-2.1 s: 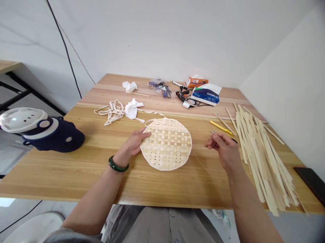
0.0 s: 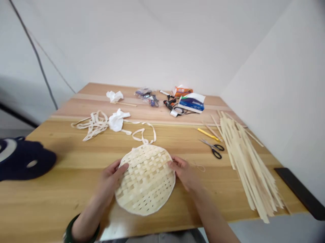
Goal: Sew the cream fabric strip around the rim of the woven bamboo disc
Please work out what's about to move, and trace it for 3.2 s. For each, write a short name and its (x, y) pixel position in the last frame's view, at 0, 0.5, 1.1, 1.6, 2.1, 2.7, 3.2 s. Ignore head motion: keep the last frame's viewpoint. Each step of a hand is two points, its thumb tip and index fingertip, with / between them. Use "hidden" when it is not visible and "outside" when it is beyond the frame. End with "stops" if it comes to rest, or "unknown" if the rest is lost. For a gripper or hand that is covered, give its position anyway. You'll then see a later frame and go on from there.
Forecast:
woven bamboo disc: (145, 180) (149, 185) (149, 196) (148, 199) (145, 197) (149, 186) (150, 188)
left hand: (133, 165)/(132, 158) (134, 162)/(137, 159) (136, 155)/(138, 162) (138, 152)/(142, 156) (143, 159)/(143, 158) (138, 155)/(138, 157) (139, 155)/(140, 157)
right hand: (167, 161)/(165, 160) (171, 168)/(168, 165) (171, 172)/(168, 169) (170, 173)/(168, 169) (197, 153)/(193, 152) (217, 154)/(214, 152) (211, 149)/(208, 145)

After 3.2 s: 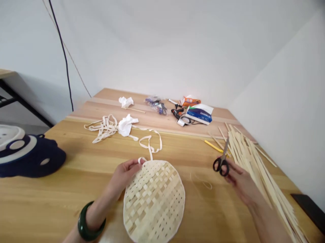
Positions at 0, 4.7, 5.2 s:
black-handled scissors: (222, 159) (179, 161) (179, 161)
bundle of bamboo strips: (256, 172) (262, 179) (287, 182)
right hand: (219, 165)/(215, 160) (252, 178)/(268, 178) (285, 178)/(282, 179)

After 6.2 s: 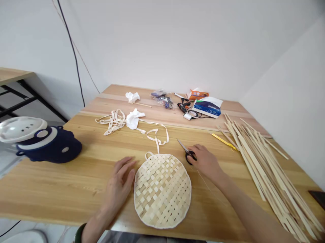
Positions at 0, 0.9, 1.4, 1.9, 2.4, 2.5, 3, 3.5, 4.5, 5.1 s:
woven bamboo disc: (162, 190) (162, 190) (162, 190) (162, 190) (162, 190) (162, 190) (171, 197) (169, 200) (173, 196) (172, 194)
black-handled scissors: (187, 153) (184, 166) (186, 174) (207, 186) (183, 195) (179, 198) (179, 202) (179, 210) (168, 195) (166, 193)
cream fabric strip: (156, 133) (157, 134) (157, 135) (157, 134) (157, 135) (157, 135) (156, 138) (156, 140) stops
left hand: (134, 169)/(137, 163) (151, 155)/(150, 159) (147, 158)/(148, 155) (155, 167)/(157, 170) (154, 169)/(156, 171) (154, 170)/(156, 171) (155, 170)/(155, 170) (154, 174)/(154, 173) (151, 184)/(155, 182) (151, 185)/(155, 183)
right hand: (192, 155)/(189, 152) (183, 173)/(179, 163) (191, 177)/(181, 167) (210, 189)/(197, 182) (188, 193)/(173, 198) (183, 195)/(168, 202) (184, 203)/(167, 212) (184, 210)/(165, 221) (168, 193)/(160, 207) (167, 195)/(160, 208)

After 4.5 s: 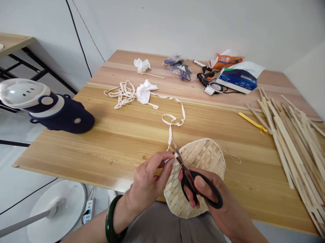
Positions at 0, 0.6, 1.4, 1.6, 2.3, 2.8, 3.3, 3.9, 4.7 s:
woven bamboo disc: (195, 177) (194, 175) (191, 182) (192, 185) (194, 181) (198, 175) (220, 174) (247, 156) (185, 172)
black-handled scissors: (189, 175) (188, 174) (187, 179) (193, 181) (251, 138) (262, 131) (268, 131) stops
cream fabric strip: (173, 118) (173, 118) (172, 118) (172, 119) (173, 118) (173, 118) (173, 118) (174, 111) (156, 101)
left hand: (168, 162)/(173, 160) (167, 162)/(172, 161) (167, 163)/(170, 162) (167, 164)/(170, 163) (176, 158)/(174, 152) (171, 147)/(171, 150) (162, 131)/(164, 133) (170, 124)/(172, 115) (167, 147)/(166, 144)
right hand: (192, 175)/(178, 185) (192, 178)/(178, 186) (186, 179)/(183, 190) (185, 180)/(185, 191) (242, 142)/(251, 141) (249, 133)/(248, 132) (239, 148)/(231, 147) (264, 156)/(256, 151) (228, 144)/(217, 146)

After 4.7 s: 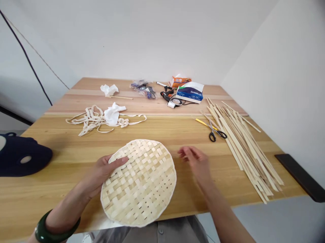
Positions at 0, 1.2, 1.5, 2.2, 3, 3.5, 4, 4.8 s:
woven bamboo disc: (139, 182) (128, 211) (131, 211) (117, 205) (125, 210) (122, 198) (138, 192) (147, 203)
needle with beige thread: (193, 157) (193, 157) (165, 157) (190, 159) (195, 156) (197, 156) (198, 156) (172, 161)
left hand: (131, 163)/(132, 161) (127, 175)/(138, 166) (133, 171)/(142, 169) (127, 170)/(134, 167) (131, 175)/(139, 172) (126, 170)/(133, 169) (138, 166)/(142, 168) (149, 164)/(158, 157)
right hand: (185, 147)/(180, 151) (162, 156)/(153, 148) (157, 159)/(157, 166) (197, 152)/(197, 155) (204, 136)/(211, 141) unknown

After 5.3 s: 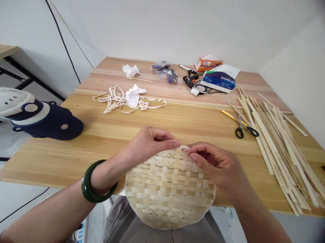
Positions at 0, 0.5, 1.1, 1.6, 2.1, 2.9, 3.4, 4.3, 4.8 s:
woven bamboo disc: (170, 188) (169, 192) (171, 194) (170, 194) (169, 192) (171, 193) (173, 193) (168, 193) (154, 190)
needle with beige thread: (189, 151) (195, 139) (182, 148) hidden hidden hidden hidden (180, 148) hidden
left hand: (182, 144)/(178, 149) (178, 152)/(175, 152) (177, 156)/(174, 157) (176, 155)/(173, 156) (175, 153)/(171, 154) (174, 153)/(172, 154) (178, 154)/(175, 156) (174, 153)/(163, 160) (158, 150)/(154, 157)
right hand: (189, 154)/(187, 155) (198, 145)/(195, 146) (185, 150)/(183, 152) (182, 155)/(177, 156) (181, 152)/(178, 154) (173, 165)/(174, 157) (176, 160)/(179, 155) (193, 147)/(187, 151) unknown

